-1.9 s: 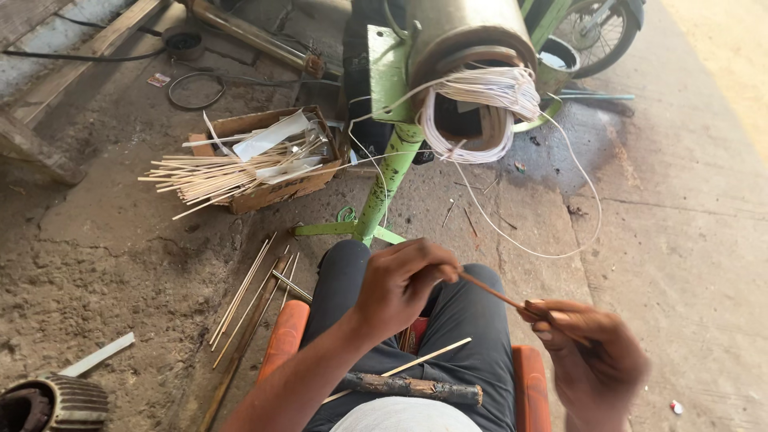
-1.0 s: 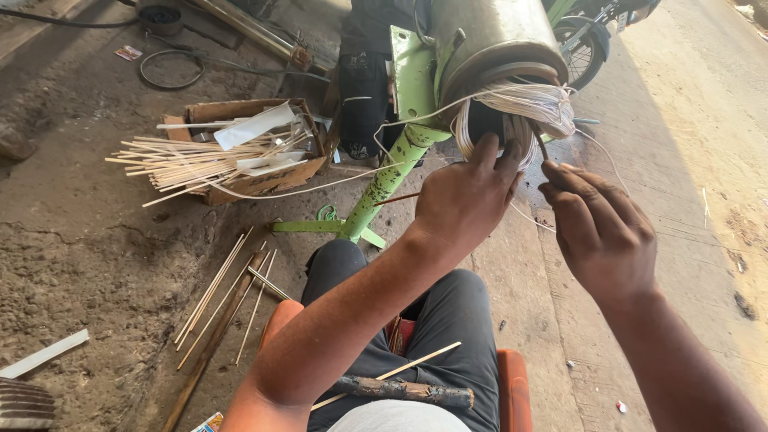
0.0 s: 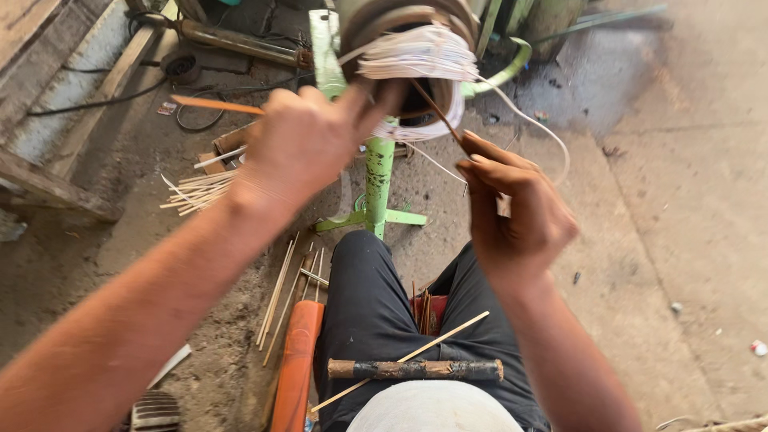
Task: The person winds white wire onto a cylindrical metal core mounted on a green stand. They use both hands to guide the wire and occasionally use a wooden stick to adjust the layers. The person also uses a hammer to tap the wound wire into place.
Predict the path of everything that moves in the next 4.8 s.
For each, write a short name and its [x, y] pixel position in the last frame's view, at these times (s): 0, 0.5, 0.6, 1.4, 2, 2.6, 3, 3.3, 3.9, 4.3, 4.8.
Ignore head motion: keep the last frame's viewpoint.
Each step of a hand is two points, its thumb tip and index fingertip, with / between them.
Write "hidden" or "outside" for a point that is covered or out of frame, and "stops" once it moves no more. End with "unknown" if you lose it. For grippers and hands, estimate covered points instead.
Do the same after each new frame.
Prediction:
thin brown wedge stick: [439, 115] [431, 117] [415, 113] [422, 107] [408, 96] hidden hidden hidden hidden hidden hidden
thin brown wedge stick: [228, 107] [257, 47] [245, 61] [244, 78] [241, 73] [207, 72] [226, 94] [227, 97] hidden hidden hidden
left hand: [342, 115]/[395, 74] [357, 104]/[390, 90] [365, 108]/[362, 101] [359, 111]/[364, 105] [364, 115]/[365, 105] [376, 85]/[369, 11] [381, 78]/[372, 13] [380, 75]/[371, 13] [374, 62]/[366, 22] [374, 65]/[364, 26] [378, 62]/[370, 25]
right hand: [466, 161]/[481, 167] [450, 154]/[467, 162] [439, 144]/[454, 150] [437, 115]/[448, 118] [398, 113]/[412, 119] [402, 110]/[413, 119] [381, 117]/[390, 120] [374, 93]/[388, 100] [375, 91]/[383, 95] [377, 95]/[385, 85] [380, 88]/[389, 88]

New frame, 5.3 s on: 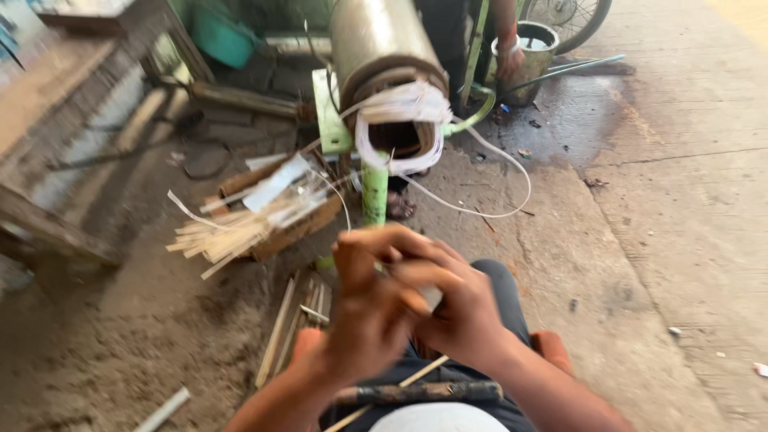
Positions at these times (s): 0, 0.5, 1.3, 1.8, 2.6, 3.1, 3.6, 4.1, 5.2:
thin brown wedge stick: hidden [487, 198] [435, 130] [425, 133] hidden hidden hidden hidden hidden
left hand: [427, 287]/[430, 274] [463, 169]/[419, 127] [442, 143]/[425, 126] [431, 125]/[425, 118] [437, 134]/[424, 117] [445, 129]/[432, 102] [427, 167]/[410, 130] [433, 169]/[415, 136] [432, 179]/[424, 143]
right hand: [411, 308]/[407, 272] [516, 226]/[528, 236] [458, 135]/[451, 145] [460, 151]/[451, 158] [464, 124]/[460, 127] [459, 125]/[461, 128] [454, 133]/[463, 133] [434, 122]/[430, 127] [442, 137]/[432, 128]

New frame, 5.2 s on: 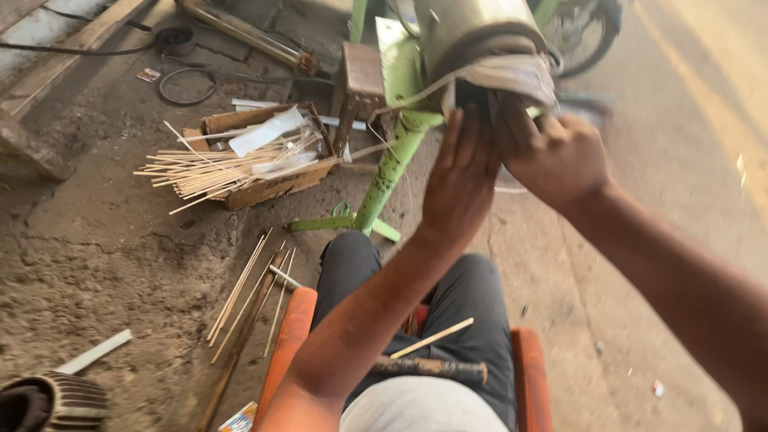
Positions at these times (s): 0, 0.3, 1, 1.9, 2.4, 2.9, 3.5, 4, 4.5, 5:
thick wooden rod with black tape: [418, 367] [418, 367] [418, 367] [447, 369] [602, 299] [534, 204] [539, 227] [554, 203] [540, 232] [535, 193]
left hand: [482, 168]/[487, 130] [482, 161]/[485, 126] [483, 171]/[492, 133] [481, 173]/[485, 133] [506, 176]/[477, 133] [490, 174]/[489, 127] [486, 179]/[486, 140] [490, 178]/[484, 142] [490, 195]/[482, 158] [466, 206]/[459, 200]
right hand: [518, 129]/[512, 117] [514, 124]/[507, 111] [467, 354]/[462, 324] [516, 378]/[508, 358] [562, 347]/[564, 322] [526, 299]/[528, 279] [549, 338]/[541, 313] [572, 327]/[556, 289] [597, 380]/[592, 377] [575, 319]/[568, 313]

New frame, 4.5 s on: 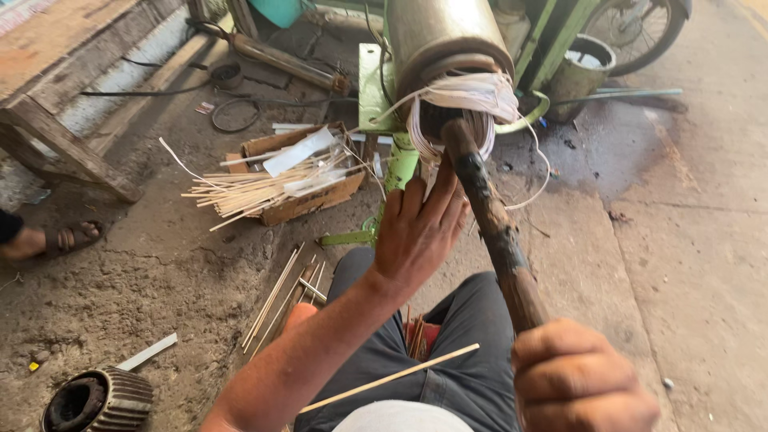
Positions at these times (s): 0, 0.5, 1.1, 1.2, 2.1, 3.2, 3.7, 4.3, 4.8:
thick wooden rod with black tape: [502, 246] [469, 208] [498, 237] [533, 280] [253, 340] hidden hidden hidden hidden
red-tipped mallet with metal handle: [312, 290] [312, 290] [312, 290] [312, 290] [312, 290] [324, 266] [352, 263] [280, 222] [549, 249]
left hand: [469, 205]/[456, 167] [452, 215]/[443, 210] [459, 230]/[447, 190] [464, 246]/[446, 207] [246, 371]/[234, 363] [343, 278]/[343, 270] [346, 278]/[346, 275] [392, 300]/[398, 288] [449, 203]/[430, 218]
right hand: [538, 413]/[545, 408] [487, 346]/[496, 337] [529, 381]/[511, 329] [537, 379]/[517, 323] unknown

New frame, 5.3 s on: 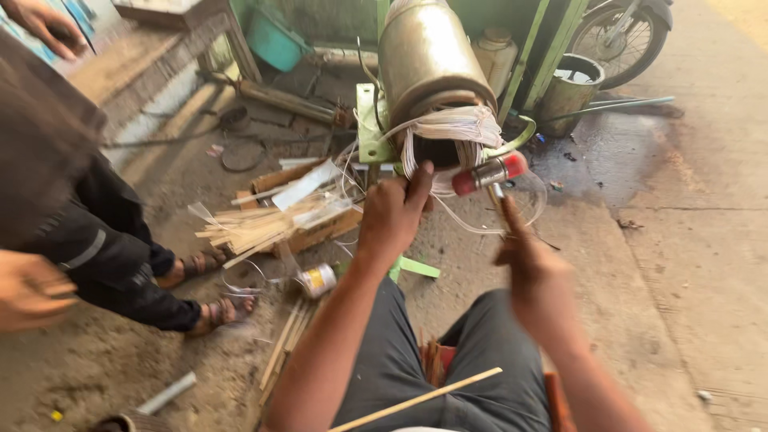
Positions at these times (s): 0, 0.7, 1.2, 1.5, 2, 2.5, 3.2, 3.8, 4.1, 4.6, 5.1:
cylindrical metal motor core with white wire windings: [437, 79] [437, 79] [437, 79] [437, 79] [430, 69] [400, 78] [409, 74] [414, 75] [418, 79] [426, 76] [418, 65]
red-tipped mallet with metal handle: [498, 194] [511, 182] [459, 179] [509, 218] [561, 305] [563, 315] [535, 273] [505, 246] [664, 236] [522, 209] [493, 175]
left hand: [429, 167]/[426, 213] [419, 168]/[419, 199] [386, 175]/[418, 207] [432, 188]/[429, 178] [485, 171]/[459, 172] [323, 134]/[316, 128] [457, 179]/[470, 152] [437, 187]/[431, 156] [431, 185]/[431, 159] [425, 187]/[430, 164] [427, 187]/[427, 170]
right hand: [515, 267]/[514, 219] [509, 232]/[517, 188] [466, 237]/[474, 200] [506, 264]/[513, 239] [553, 334]/[567, 310] [554, 344]/[567, 318] [521, 312]/[533, 283] [514, 287]/[520, 249] [601, 295]/[609, 249] [525, 229]/[517, 209] [509, 218]/[505, 181]

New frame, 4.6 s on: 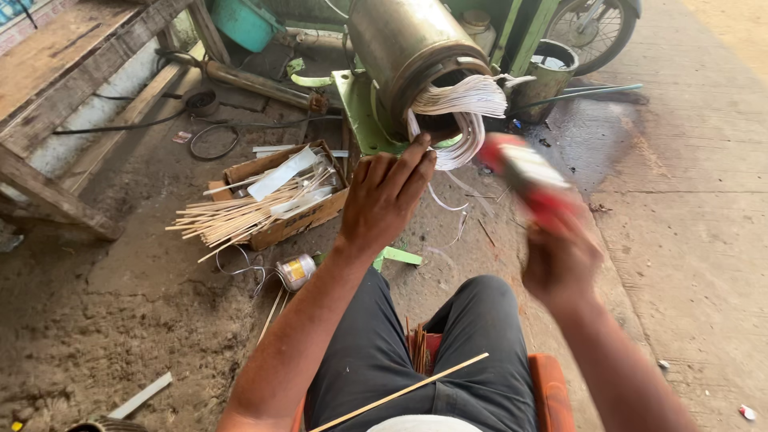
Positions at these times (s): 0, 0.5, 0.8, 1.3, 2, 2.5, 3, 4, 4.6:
cylindrical metal motor core with white wire windings: [420, 62] [414, 50] [416, 53] [437, 76] [432, 61] [439, 52] [440, 46] [423, 53] [424, 57]
red-tipped mallet with metal handle: [538, 198] [495, 165] [499, 178] [519, 171] [550, 182] [450, 160] [445, 153] [492, 290] [601, 81]
left hand: [420, 178]/[427, 154] [423, 178]/[424, 160] [436, 171]/[425, 153] [468, 66]/[488, 42] [464, 49]/[485, 16] [466, 45]/[489, 37] [466, 45]/[486, 42] [438, 88]/[466, 57] [428, 94]/[463, 72]
right hand: [525, 219]/[519, 198] [507, 208]/[505, 171] [504, 226]/[512, 189] [480, 226]/[497, 188] [483, 220]/[519, 192] [444, 215]/[462, 173] [444, 209]/[463, 171] [527, 269]/[493, 286] [671, 156]/[626, 119]

